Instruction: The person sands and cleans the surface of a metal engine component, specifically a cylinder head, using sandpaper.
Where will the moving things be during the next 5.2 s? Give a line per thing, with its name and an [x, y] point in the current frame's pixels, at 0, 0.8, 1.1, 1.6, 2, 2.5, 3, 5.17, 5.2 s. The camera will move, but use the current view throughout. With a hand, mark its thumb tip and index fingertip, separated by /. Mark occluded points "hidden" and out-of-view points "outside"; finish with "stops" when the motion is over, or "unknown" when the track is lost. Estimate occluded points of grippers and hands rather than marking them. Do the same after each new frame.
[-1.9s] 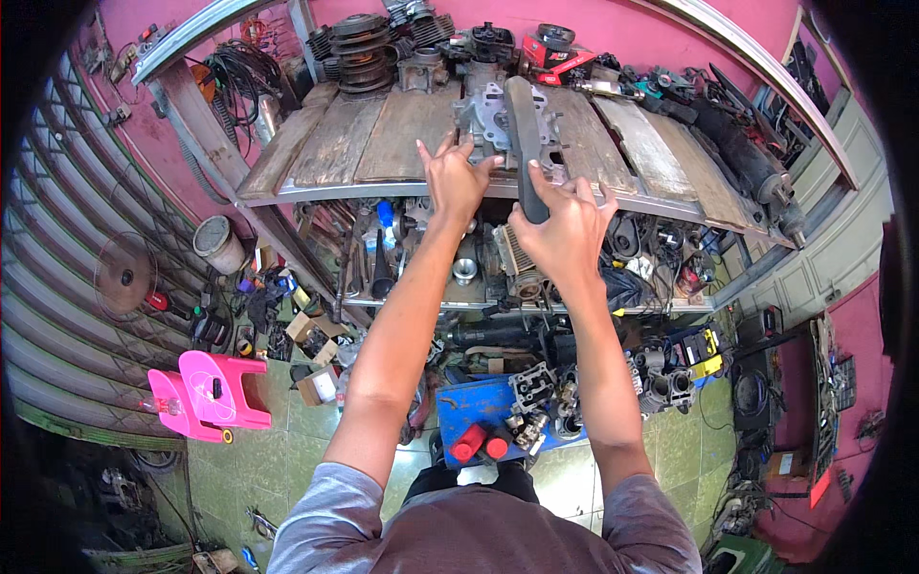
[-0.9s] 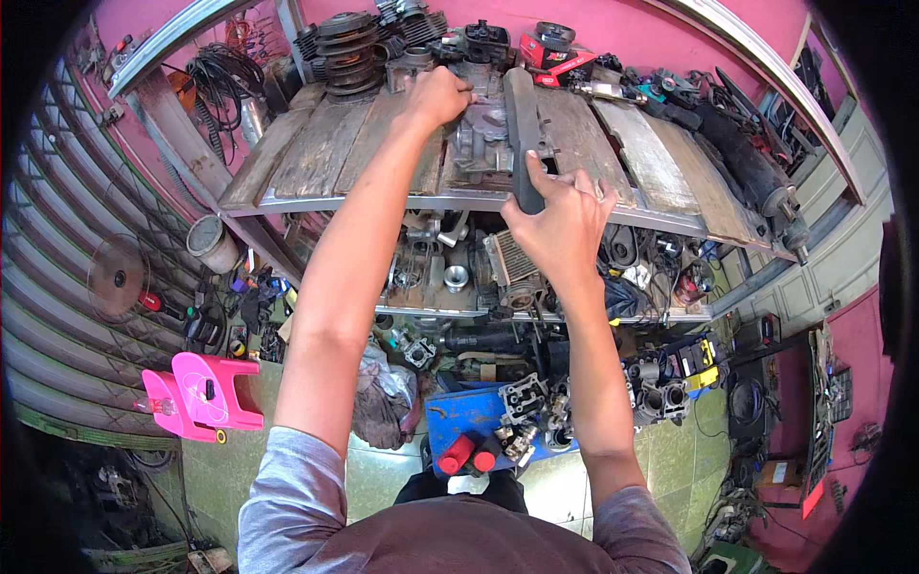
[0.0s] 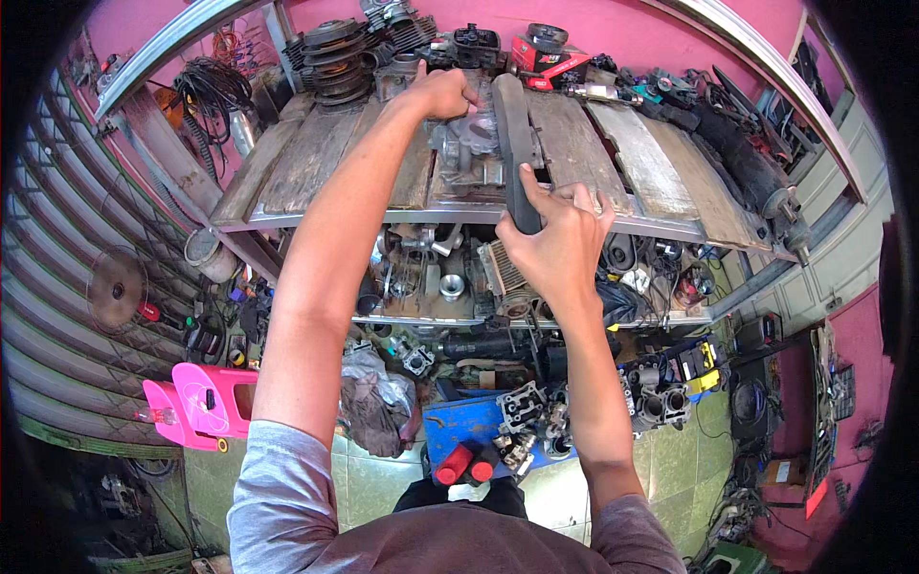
silver cylinder head: [484, 141] [498, 128] [496, 135] [484, 137] [501, 137] [503, 148] [513, 154] [498, 153] [499, 153]
long dark wire brush: [515, 151] [544, 176] [540, 166] [521, 152] [539, 160] [543, 189] [491, 192] [546, 193] [543, 189]
left hand: [472, 111]/[475, 106] [478, 99]/[490, 81] [486, 109]/[475, 77] [482, 122]/[446, 93] [507, 148]/[471, 92] [494, 180]/[480, 112] [475, 182]/[462, 124] [479, 191]/[466, 131] [478, 191]/[467, 131]
right hand: [504, 216]/[521, 170] [532, 240]/[548, 195] [526, 231]/[545, 184] [520, 223]/[533, 169] [526, 226]/[540, 178] [530, 260]/[547, 210] [492, 280]/[505, 232] [526, 284]/[546, 233] [525, 275]/[545, 225]

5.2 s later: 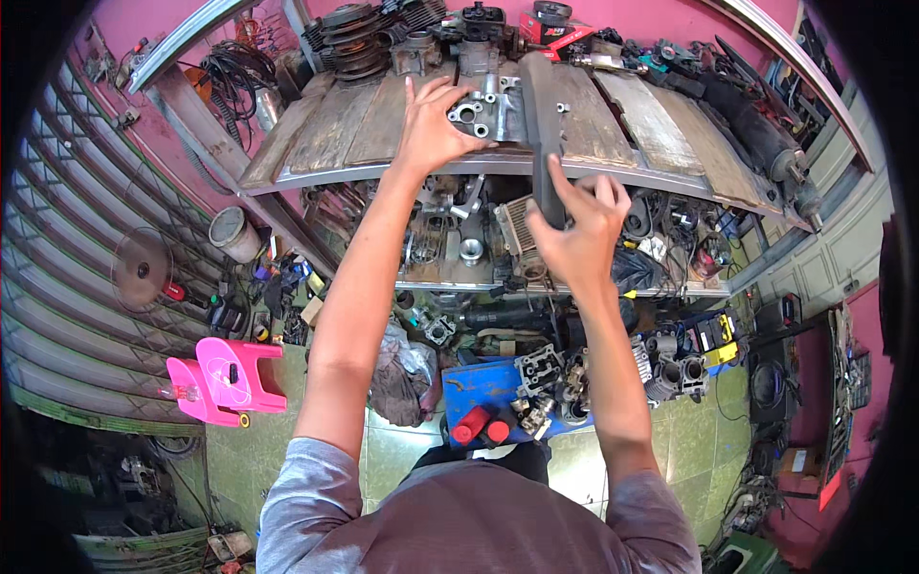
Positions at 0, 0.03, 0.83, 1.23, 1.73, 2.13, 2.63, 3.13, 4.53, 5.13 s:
silver cylinder head: [504, 112] [505, 112] [505, 112] [507, 110] [508, 109] [505, 109] [511, 102] [509, 108] [496, 114] [507, 85]
long dark wire brush: [544, 138] [542, 135] [577, 141] [588, 145] [558, 178] [530, 183] [532, 205] [540, 188] [524, 164] [525, 157]
left hand: [488, 146]/[474, 93] [487, 146]/[474, 94] [485, 144]/[474, 92] [490, 143]/[474, 90] [494, 143]/[477, 89] [490, 143]/[475, 93] [499, 135]/[474, 82] [491, 141]/[478, 90] [504, 106]/[490, 69] [499, 103]/[494, 44]
right hand: [531, 223]/[546, 173] [531, 215]/[545, 166] [558, 217]/[577, 171] [561, 224]/[583, 180] [541, 251]/[562, 207] [517, 249]/[532, 205] [526, 263]/[542, 221] [525, 254]/[543, 209] [518, 222]/[530, 181] [515, 215]/[529, 177]

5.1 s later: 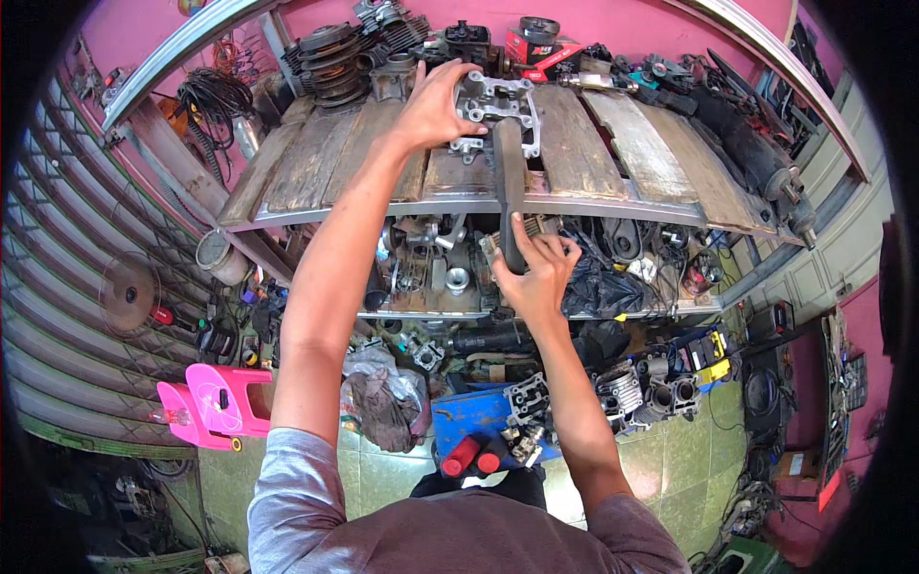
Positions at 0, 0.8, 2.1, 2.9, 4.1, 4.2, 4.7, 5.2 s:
silver cylinder head: [492, 113] [482, 130] [470, 131] [489, 126] [488, 131] [490, 131] [513, 128] [486, 128]
long dark wire brush: [511, 192] [515, 154] [488, 119] [504, 225] [557, 191] [549, 141] [495, 149] [533, 167]
left hand: [484, 134]/[479, 69] [461, 154]/[460, 89] [454, 149]/[452, 84] [457, 144]/[451, 81] [452, 146]/[451, 88] [451, 146]/[452, 88] [456, 153]/[454, 88] [460, 150]/[454, 86]
right hand: [502, 254]/[516, 215] [504, 227]/[515, 183] [483, 187]/[504, 137] [493, 282]/[503, 246] [530, 250]/[555, 209] [525, 213]/[546, 169] [488, 228]/[497, 183] [529, 234]/[541, 186]

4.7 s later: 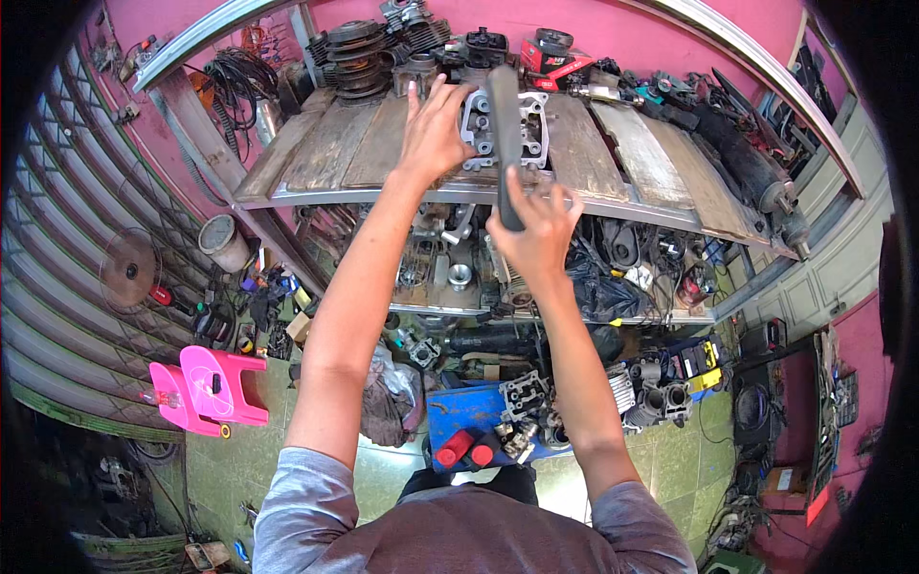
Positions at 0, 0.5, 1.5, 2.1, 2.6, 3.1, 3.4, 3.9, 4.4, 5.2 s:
silver cylinder head: [523, 129] [498, 127] [494, 138] [498, 137] [501, 133] [493, 132] [508, 130] [502, 129] [507, 130] [499, 129]
long dark wire brush: [507, 145] [541, 163] [545, 126] [542, 137] [546, 124] [526, 176] [566, 155] [577, 156] [581, 145] [607, 163]
left hand: [469, 149]/[471, 88] [472, 146]/[471, 87] [448, 152]/[462, 102] [468, 152]/[481, 94] stops
right hand: [496, 218]/[507, 175] [535, 224]/[548, 180] [548, 159]/[558, 121] [542, 191]/[552, 148] [533, 194]/[548, 149] [518, 242]/[530, 201] [531, 213]/[556, 178] [569, 198]/[583, 168] [572, 177]/[587, 146] [526, 164]/[526, 104]

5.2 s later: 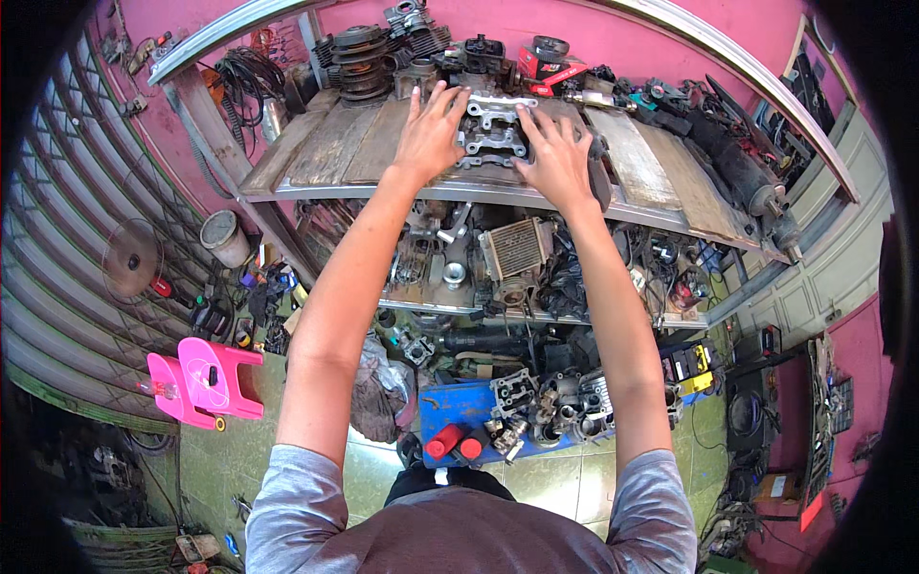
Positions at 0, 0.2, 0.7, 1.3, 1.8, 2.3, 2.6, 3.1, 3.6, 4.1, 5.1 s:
silver cylinder head: [494, 131] [496, 133] [504, 130] [442, 128] [311, 138] [298, 144] [304, 139] [306, 149] [301, 150] [294, 146] [305, 129]
left hand: [459, 147]/[469, 88] [465, 153]/[479, 95] [478, 152]/[490, 99] [418, 154]/[424, 95] [298, 156]/[297, 105] [281, 155]/[283, 105] [284, 145]/[287, 106] [291, 149]/[290, 127] [286, 162]/[287, 126] [273, 153]/[281, 121] [281, 134]/[288, 107]
right hand: [519, 164]/[520, 107] [523, 156]/[521, 104] [530, 153]/[526, 104] [476, 151]/[465, 103] [346, 154]/[327, 108] [319, 150]/[312, 108] [324, 138]/[319, 101] [319, 149]/[326, 113] [323, 156]/[315, 124] [315, 154]/[306, 124] [323, 134]/[314, 105]

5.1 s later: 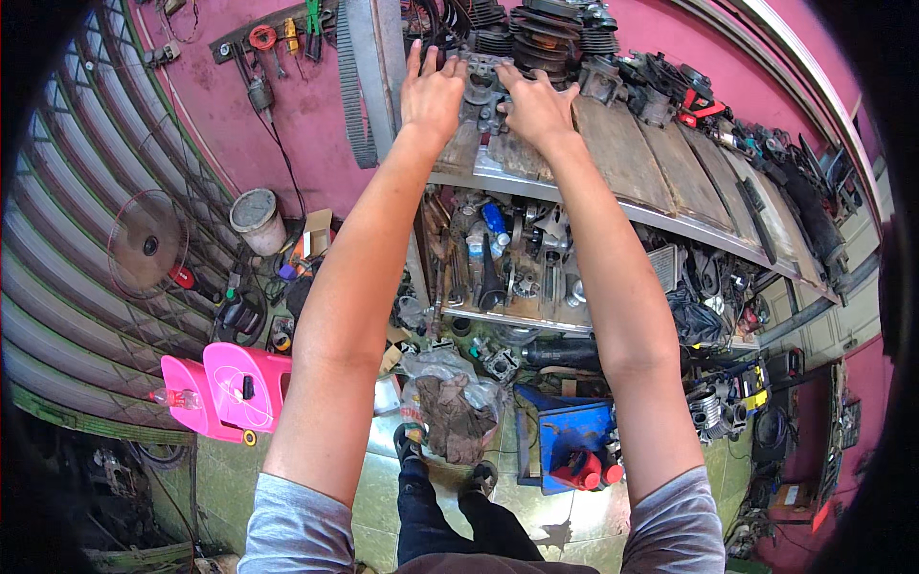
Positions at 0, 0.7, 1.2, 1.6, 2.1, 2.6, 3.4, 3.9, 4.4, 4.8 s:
silver cylinder head: [484, 92] [486, 75] [487, 70] [482, 66] [487, 68] [478, 63] [478, 63] [478, 63] [478, 63] hidden
left hand: [439, 90]/[458, 57] [452, 72]/[460, 46] [455, 67]/[462, 40] [452, 63]/[460, 37] [454, 64]/[466, 38] [465, 88]/[473, 74] [570, 325]/[575, 312] [610, 409]/[609, 407] [619, 421]/[624, 413] [643, 425]/[653, 420]
right hand: [506, 106]/[497, 65] [504, 90]/[497, 52] [503, 85]/[499, 49] [503, 80]/[496, 43] [506, 81]/[501, 47] [498, 93]/[490, 72] [581, 330]/[580, 314] [611, 416]/[614, 404] [622, 425]/[629, 414] [643, 436]/[657, 424]

